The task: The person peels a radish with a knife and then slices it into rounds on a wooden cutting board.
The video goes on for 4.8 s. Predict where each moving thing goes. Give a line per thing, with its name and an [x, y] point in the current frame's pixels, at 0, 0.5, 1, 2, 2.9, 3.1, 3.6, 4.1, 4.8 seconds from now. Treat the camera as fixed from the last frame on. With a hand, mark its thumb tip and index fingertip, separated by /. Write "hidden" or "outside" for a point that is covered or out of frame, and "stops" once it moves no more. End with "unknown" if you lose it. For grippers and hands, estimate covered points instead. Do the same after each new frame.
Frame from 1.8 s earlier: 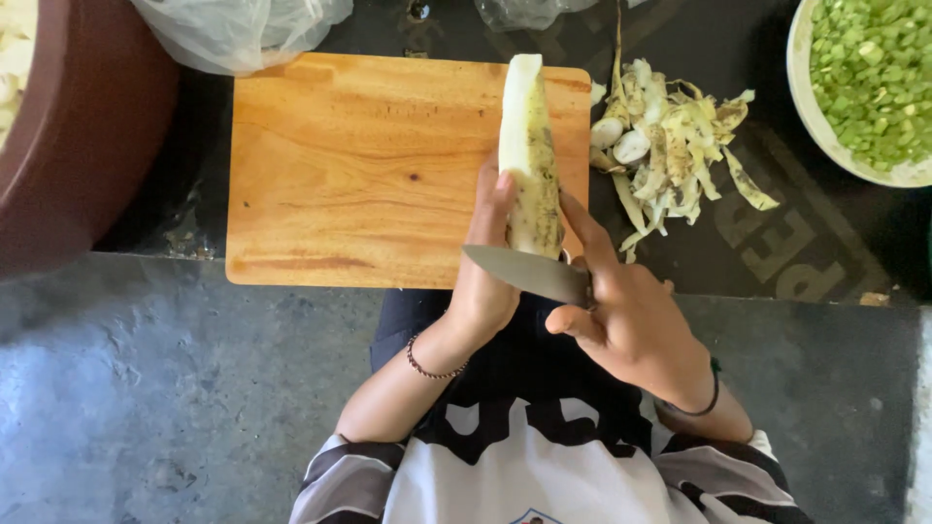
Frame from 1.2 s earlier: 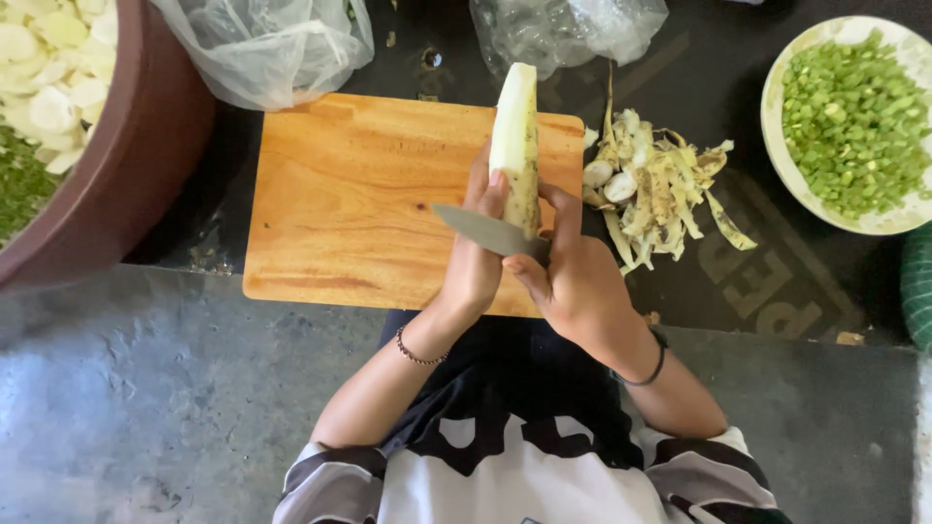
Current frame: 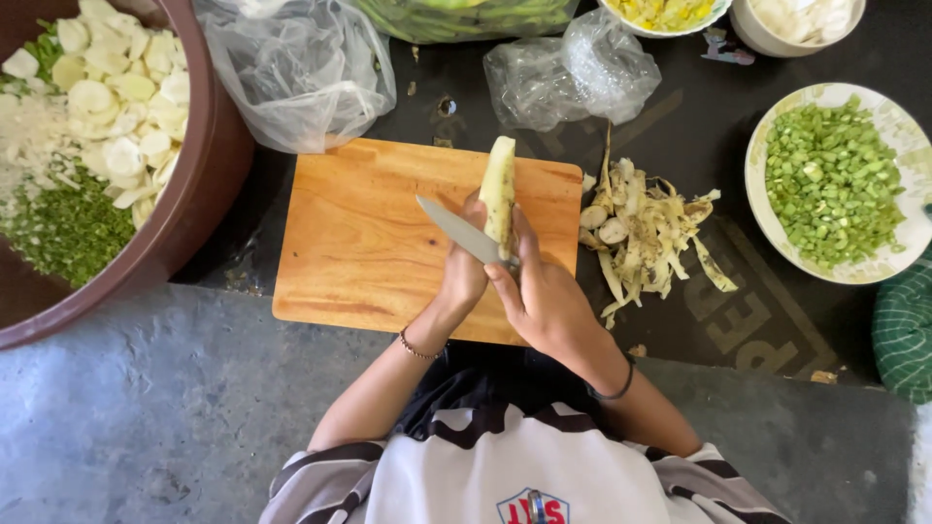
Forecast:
white radish: [498, 196] [493, 205] [491, 210] [493, 233] [491, 253] [500, 261] [503, 266] [524, 291] [511, 254]
knife with reddish-brown handle: [485, 250] [485, 246] [487, 248] [499, 255] [509, 251] [506, 246] [513, 247] [570, 205] [531, 257]
left hand: [475, 205]/[499, 190] [475, 208]/[501, 199] [468, 213]/[496, 214] [473, 232]/[504, 231] [467, 245]/[498, 251] [479, 256]/[511, 254] [484, 258]/[514, 250] [507, 285]/[531, 264] [496, 244]/[518, 236]
right hand: [492, 268]/[522, 207] [496, 264]/[519, 203] [496, 266]/[519, 200] [510, 280]/[522, 215] [518, 275]/[529, 213] [517, 270]/[534, 215] [520, 267]/[543, 200] [574, 218]/[581, 191] [530, 273]/[551, 214]

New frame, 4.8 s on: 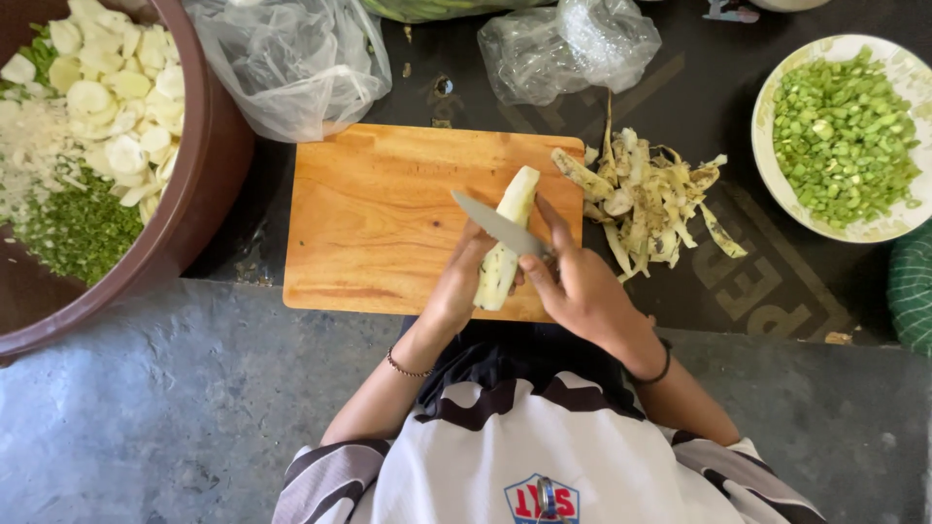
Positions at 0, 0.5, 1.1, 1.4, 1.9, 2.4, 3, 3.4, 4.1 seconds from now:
white radish: [505, 240] [507, 245] [507, 263] [522, 268] [510, 265] [528, 290] [491, 251] [486, 246] [478, 213]
knife with reddish-brown handle: [524, 242] [511, 226] [521, 225] [550, 192] [531, 229] [589, 157] [602, 167] [665, 160] [689, 167]
left hand: [489, 230]/[512, 220] [492, 229]/[516, 221] [492, 241]/[524, 242] [512, 253]/[537, 244] [494, 242]/[529, 228] [519, 270]/[547, 272] [472, 230]/[511, 226] [470, 230]/[505, 230] [448, 205]/[501, 211]
right hand: [523, 259]/[543, 196] [506, 242]/[553, 175] [522, 244]/[560, 178] [549, 208]/[558, 191] [537, 245]/[559, 182] [602, 168]/[581, 187] [593, 189]/[616, 173] [673, 171]/[707, 148] [721, 167]/[716, 145]

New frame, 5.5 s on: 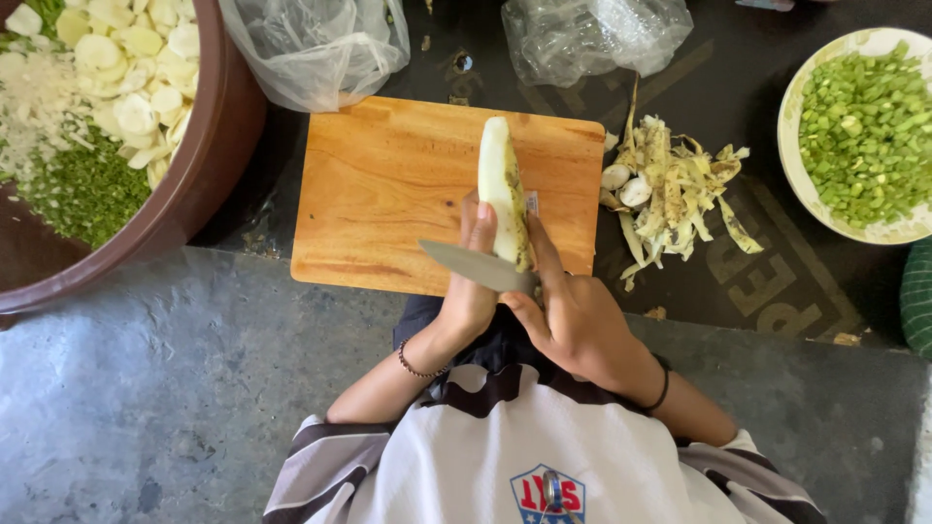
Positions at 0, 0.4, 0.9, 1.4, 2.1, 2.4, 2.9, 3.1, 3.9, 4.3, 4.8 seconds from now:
white radish: [502, 196] [504, 201] [516, 218] [525, 237] [535, 247] [526, 230] [542, 249] [544, 252] [534, 256] [534, 256] [537, 268]
knife with reddish-brown handle: [510, 278] [516, 267] [529, 248] [536, 234] [576, 191] [538, 236] [549, 224] [555, 226] [584, 202] [558, 233] [555, 231]
left hand: [481, 208]/[502, 188] [483, 202]/[513, 192] [497, 217]/[515, 196] [511, 232]/[518, 183] [520, 242]/[526, 198] [514, 230]/[509, 177] [528, 252]/[520, 208] [532, 254]/[532, 203] [516, 256]/[527, 203] [522, 258]/[523, 206] [526, 270]/[532, 215]
right hand: [505, 297]/[540, 216] [514, 288]/[555, 206] [528, 268]/[573, 187] [533, 254]/[572, 174] [579, 198]/[584, 162] [537, 247]/[565, 180] [546, 236]/[578, 163] [557, 234]/[581, 169] [587, 217]/[602, 148] [558, 244]/[595, 165] [556, 243]/[578, 171]

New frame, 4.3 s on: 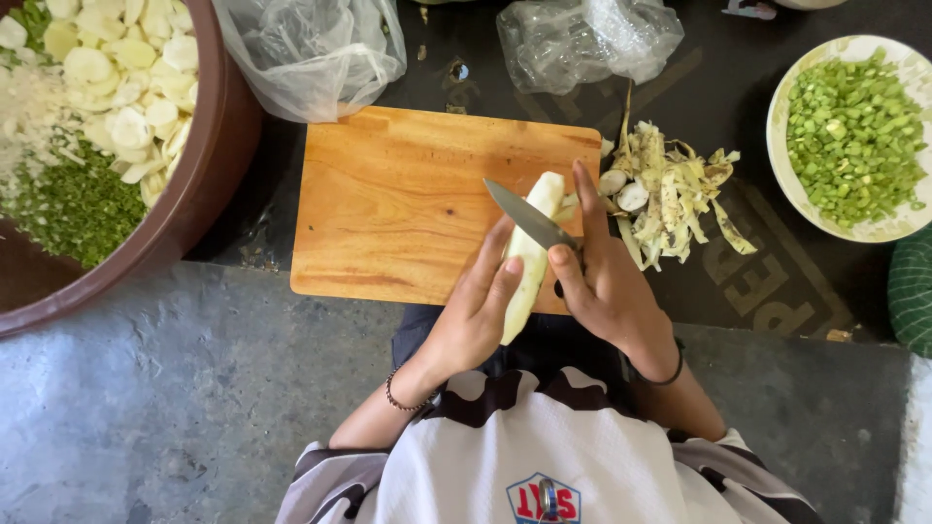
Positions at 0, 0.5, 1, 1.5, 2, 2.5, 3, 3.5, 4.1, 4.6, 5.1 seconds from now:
white radish: [529, 259] [532, 271] [536, 274] [527, 283] [535, 289] [494, 249] [481, 240] [481, 239] [496, 197] [488, 183] [491, 183]
knife with reddish-brown handle: [552, 236] [550, 234] [559, 226] [560, 220] [567, 217] [573, 215] [577, 213] [621, 163] [687, 168] [578, 201] [504, 260]
thin strip of radish peel: hidden hidden [581, 230] [577, 224] [562, 210] [562, 210] [564, 208] [638, 189] [651, 111] stops
left hand: [517, 261]/[517, 209] [521, 273]/[526, 218] [524, 276]/[532, 220] [515, 280]/[528, 228] [519, 286]/[543, 238] [475, 242]/[491, 197] [462, 232]/[477, 196] [463, 233]/[478, 196] [475, 189]/[520, 196] [463, 182]/[491, 180] [471, 190]/[486, 176]
right hand: [553, 247]/[587, 167] [551, 246]/[571, 174] [566, 238]/[569, 182] [567, 238]/[562, 192] [594, 220]/[558, 219] [557, 233]/[524, 232] [561, 227]/[581, 195] [621, 203]/[631, 201] [723, 163]/[724, 124] [592, 221]/[581, 229] [501, 275]/[527, 204]

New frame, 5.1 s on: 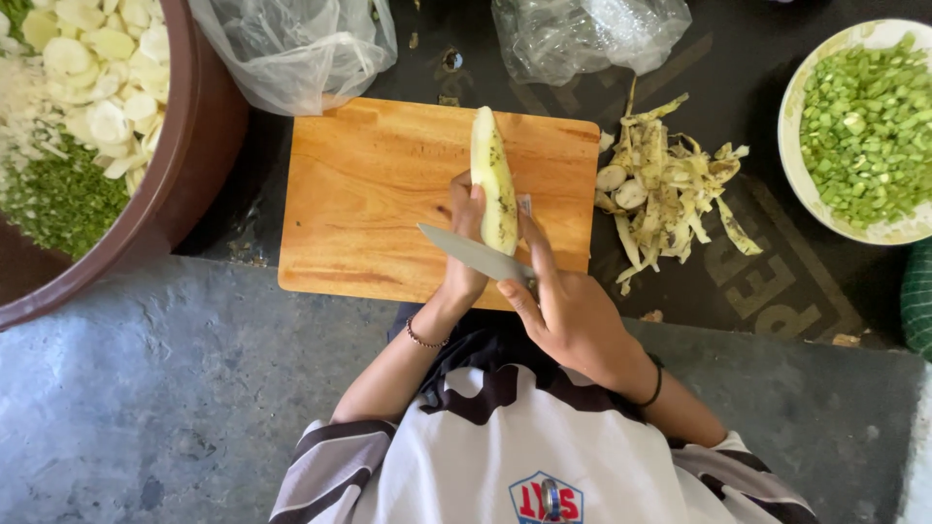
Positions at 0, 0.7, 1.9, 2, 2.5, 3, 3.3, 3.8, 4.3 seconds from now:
white radish: [494, 182] [508, 187] [505, 190] [505, 190] [505, 192] [524, 205] stops
knife with reddish-brown handle: [505, 268] [507, 266] [515, 241] [520, 243] [526, 231] [554, 174] [554, 213] [700, 183] [671, 182]
left hand: [473, 191]/[489, 174] [487, 199]/[501, 186] [484, 194]/[500, 190] [484, 196]/[500, 191] [483, 197]/[509, 189] [507, 210]/[521, 198] [505, 207]/[515, 190] [507, 208]/[519, 193] [511, 211]/[521, 195]
right hand: [501, 284]/[530, 208] [498, 280]/[547, 208] [510, 260]/[543, 191] [509, 271]/[549, 189] [519, 270]/[553, 175] [547, 201]/[589, 125] [559, 226]/[571, 166] [722, 194]/[739, 139] [727, 203]/[663, 170]

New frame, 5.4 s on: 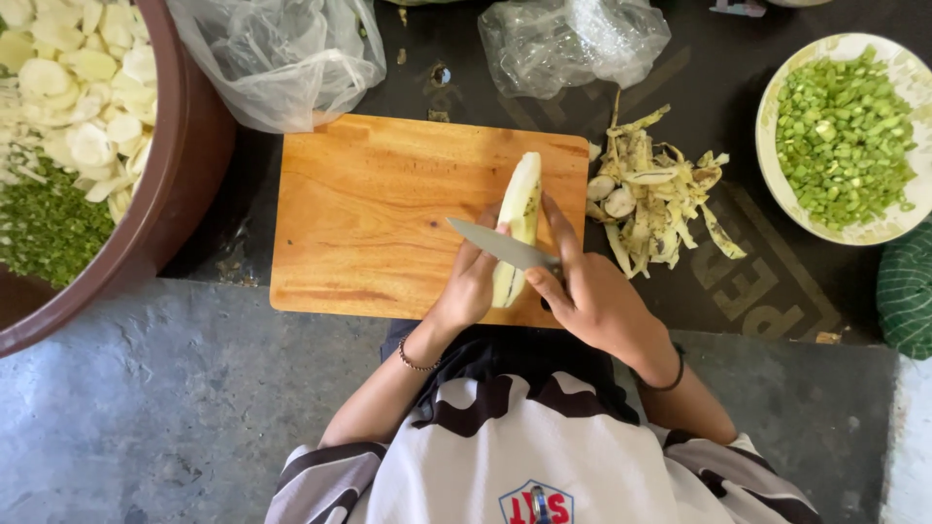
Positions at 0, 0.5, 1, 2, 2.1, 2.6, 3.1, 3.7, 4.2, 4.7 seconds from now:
white radish: [517, 229] [519, 223] [509, 217] [511, 229] [519, 235] [519, 248] [504, 244] [492, 228] [490, 222] [483, 213]
knife with reddish-brown handle: [530, 259] [518, 223] [530, 222] [528, 204] [534, 201] [539, 200] [667, 146] [724, 158] [731, 159] [631, 207]
left hand: [503, 229]/[521, 208] [504, 231]/[523, 218] [492, 221]/[517, 212] [494, 230]/[524, 210] [506, 238]/[536, 220] [501, 245]/[537, 228] [484, 253]/[532, 230] [475, 221]/[513, 233] [469, 215]/[507, 211] [453, 207]/[509, 204]
right hand: [528, 268]/[554, 194] [507, 239]/[556, 162] [517, 251]/[559, 161] [525, 231]/[556, 140] [528, 233]/[562, 139] [544, 226]/[545, 154] [686, 144]/[652, 132] [746, 152]/[696, 124] [738, 153]/[711, 114] [673, 191]/[630, 152]

